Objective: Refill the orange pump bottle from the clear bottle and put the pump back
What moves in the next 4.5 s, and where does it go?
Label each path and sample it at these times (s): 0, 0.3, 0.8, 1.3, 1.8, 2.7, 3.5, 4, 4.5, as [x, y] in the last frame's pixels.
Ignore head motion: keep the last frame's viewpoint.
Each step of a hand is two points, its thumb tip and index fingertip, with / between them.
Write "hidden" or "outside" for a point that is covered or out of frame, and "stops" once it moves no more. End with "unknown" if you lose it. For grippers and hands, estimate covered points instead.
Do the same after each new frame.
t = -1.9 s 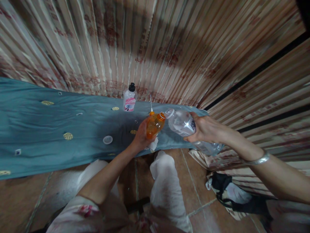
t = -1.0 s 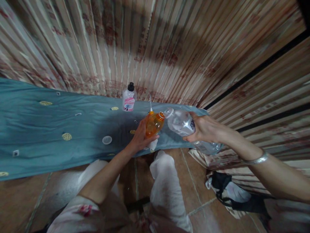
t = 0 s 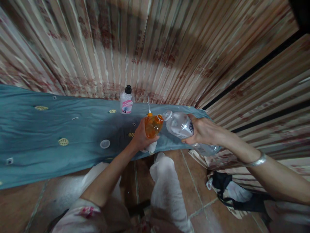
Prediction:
left hand: [157, 137]/[151, 118] [158, 135]/[150, 117] [155, 134]/[150, 118] [155, 135]/[150, 118] [155, 134]/[151, 119] [153, 133]/[148, 118] stops

